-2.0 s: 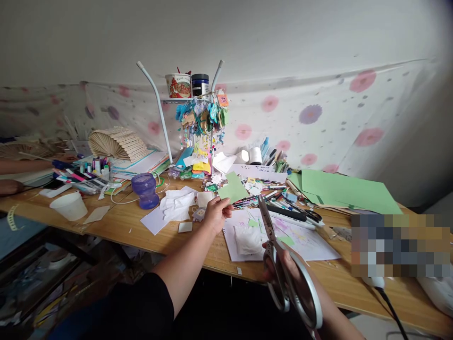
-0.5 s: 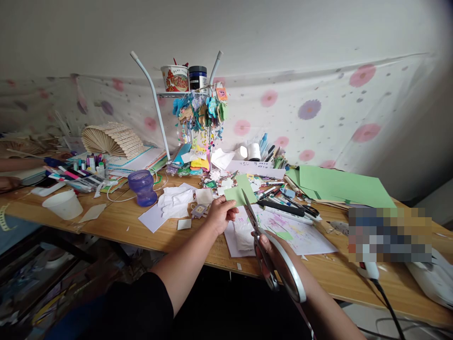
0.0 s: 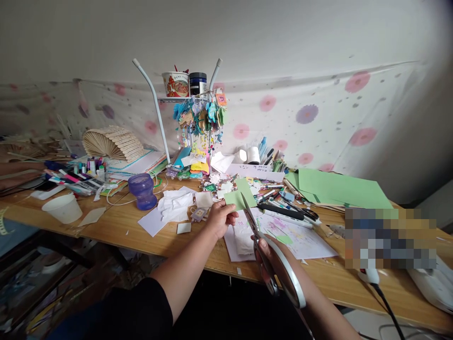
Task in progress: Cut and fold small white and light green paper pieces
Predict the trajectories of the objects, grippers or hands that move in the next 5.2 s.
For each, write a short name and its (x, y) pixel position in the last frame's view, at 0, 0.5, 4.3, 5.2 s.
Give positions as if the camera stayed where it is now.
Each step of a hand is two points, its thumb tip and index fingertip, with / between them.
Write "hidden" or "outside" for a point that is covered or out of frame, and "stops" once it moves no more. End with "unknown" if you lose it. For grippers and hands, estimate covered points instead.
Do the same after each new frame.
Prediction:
large silver scissors: (268, 253) (268, 254) (301, 264) (290, 253)
notched light green paper sheet: (241, 195) (241, 195) (260, 217) (259, 217)
left hand: (236, 205)/(232, 209) (237, 205)/(232, 209) (243, 216)/(235, 215) (246, 215)/(237, 210)
right hand: (256, 239)/(261, 257) (257, 240)/(260, 259) (294, 267)/(295, 274) (279, 252)/(275, 256)

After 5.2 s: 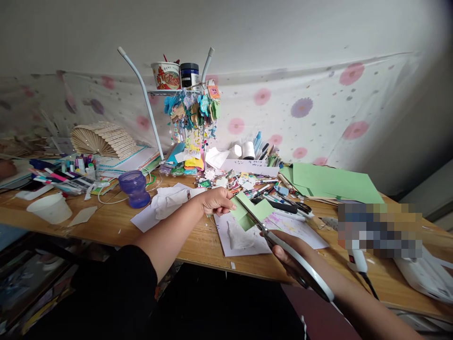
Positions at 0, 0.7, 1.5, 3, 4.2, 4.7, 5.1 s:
large silver scissors: (281, 246) (275, 215) (285, 225) stops
notched light green paper sheet: (253, 212) (240, 209) stops
small light green paper rectangle: hidden (230, 196) (246, 203) (244, 206) (247, 215) (240, 231) (239, 232)
left hand: (239, 211)/(230, 205) (231, 195)/(226, 200) (239, 207)/(239, 208) (243, 214)/(241, 200) (237, 251)/(241, 242) (235, 250)/(238, 243) (232, 247)/(234, 245)
right hand: (270, 246)/(267, 250) (274, 220)/(277, 209) (252, 203)/(253, 207) (251, 206)/(251, 202) (252, 211)/(256, 215) (245, 225)/(245, 226) (243, 227)/(242, 228)

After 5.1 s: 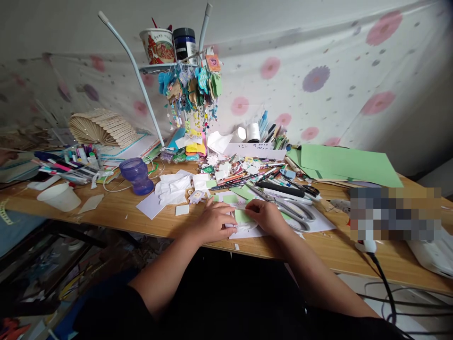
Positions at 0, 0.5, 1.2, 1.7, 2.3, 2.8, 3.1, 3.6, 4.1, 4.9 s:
small light green paper rectangle: (242, 216) (242, 219) (244, 216) (245, 215) (241, 219) (254, 207) (255, 206) (255, 208) (253, 205) (240, 217)
small white paper rectangle: (182, 210) (182, 210) (182, 210) (182, 210) (182, 210) (182, 210) (182, 210) (182, 210) (204, 219) (229, 217)
left hand: (235, 230)/(237, 228) (234, 230)/(239, 228) (240, 236)/(241, 226) (240, 231)/(239, 223) (241, 229)/(238, 227) (236, 228)/(236, 225) (195, 197)/(200, 196) (179, 214)/(181, 209) (202, 214)/(205, 215) (231, 209)/(234, 210)
right hand: (246, 211)/(246, 212) (245, 211)/(244, 210) (261, 232)/(249, 226) (256, 220)/(250, 221) (248, 222)/(243, 218) (259, 213)/(259, 209) (260, 213)/(262, 210) (260, 214)/(262, 211) (259, 214)/(261, 211) (249, 226)/(244, 219)

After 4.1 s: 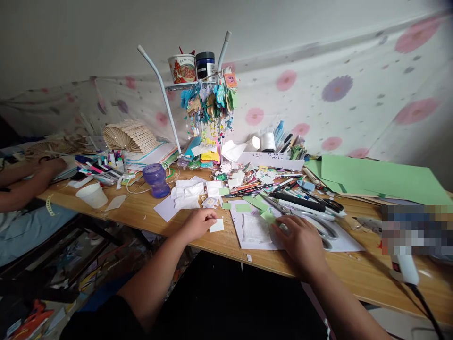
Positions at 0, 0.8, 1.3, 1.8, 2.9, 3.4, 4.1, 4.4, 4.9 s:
small light green paper rectangle: (268, 215) (253, 226) (237, 206) (224, 191) stops
small white paper rectangle: (217, 225) (242, 224) (219, 213) stops
left hand: (215, 220)/(218, 221) (244, 217)/(247, 219) (219, 205)/(221, 205) (215, 205)/(218, 204) (218, 208)/(221, 209) stops
right hand: (273, 225)/(276, 222) (263, 236)/(257, 229) (273, 220)/(271, 215) (225, 202)/(224, 195) (266, 209)/(270, 208) (269, 197)/(266, 194) (268, 215)/(269, 215) (271, 214)/(271, 218) (268, 207)/(266, 211)

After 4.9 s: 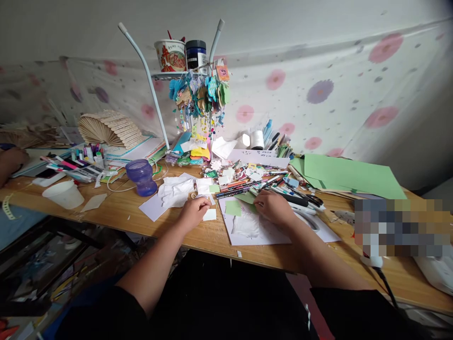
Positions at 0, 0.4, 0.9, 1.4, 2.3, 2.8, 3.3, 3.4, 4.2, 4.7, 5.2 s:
notched light green paper sheet: (246, 197) (243, 196) (254, 183) (247, 198) (249, 190) (256, 198) stops
small light green paper rectangle: (214, 188) (214, 188) hidden hidden hidden hidden hidden hidden hidden (211, 185) (222, 197)
small white paper rectangle: (210, 214) (210, 214) (210, 214) (210, 214) (210, 214) (220, 203) (230, 193) (232, 192) (206, 193) (201, 188) (217, 195)
narrow light green paper strip: (217, 203) (217, 203) (217, 203) (217, 203) (209, 191) (214, 192) (217, 195) (218, 195) (214, 188) (202, 200) (202, 200)
left hand: (208, 206)/(211, 208) (208, 205)/(211, 207) (222, 198)/(221, 189) (231, 204)/(227, 209) (204, 191)/(203, 200) (209, 195)/(210, 201) (215, 197)/(214, 204) (213, 196)/(211, 203) (205, 191)/(204, 196) (199, 189)/(200, 190) (218, 198)/(217, 200)
right hand: (258, 204)/(255, 207) (253, 203)/(251, 201) (259, 188)/(256, 192) (247, 198)/(249, 201) (239, 190)/(239, 186) (222, 204)/(225, 205) (232, 192)/(236, 193) (236, 189)/(240, 191) (233, 186)/(232, 189) (215, 182)/(219, 183) (224, 194)/(227, 193)

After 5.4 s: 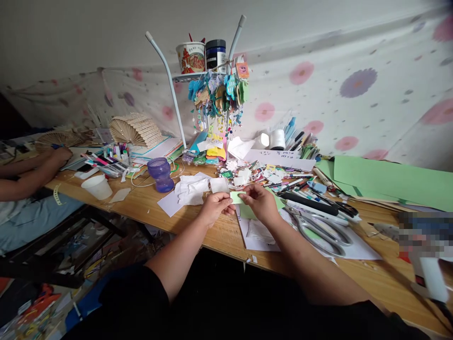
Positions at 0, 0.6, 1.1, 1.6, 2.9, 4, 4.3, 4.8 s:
small light green paper rectangle: (237, 197) (263, 191) (289, 217) (284, 227) hidden (276, 207) stops
small white paper rectangle: (232, 197) (230, 204) (225, 211) (220, 218) (220, 218) (220, 218) (220, 218) hidden
wrinkled white tissue sheet: (260, 232) (260, 232) (260, 232) (271, 241) (238, 214) (252, 222) stops
small white tissue piece: hidden hidden hidden hidden hidden hidden (201, 173) (256, 199)
left hand: (235, 199)/(233, 201) (225, 203)/(223, 207) (244, 229)/(246, 223) (264, 255)/(264, 248) (236, 211)/(234, 216) unknown
right hand: (239, 193)/(244, 194) (266, 189)/(269, 191) (296, 215)/(294, 213) (291, 225)/(289, 225) (245, 200)/(249, 201) (281, 208)/(284, 213) stops

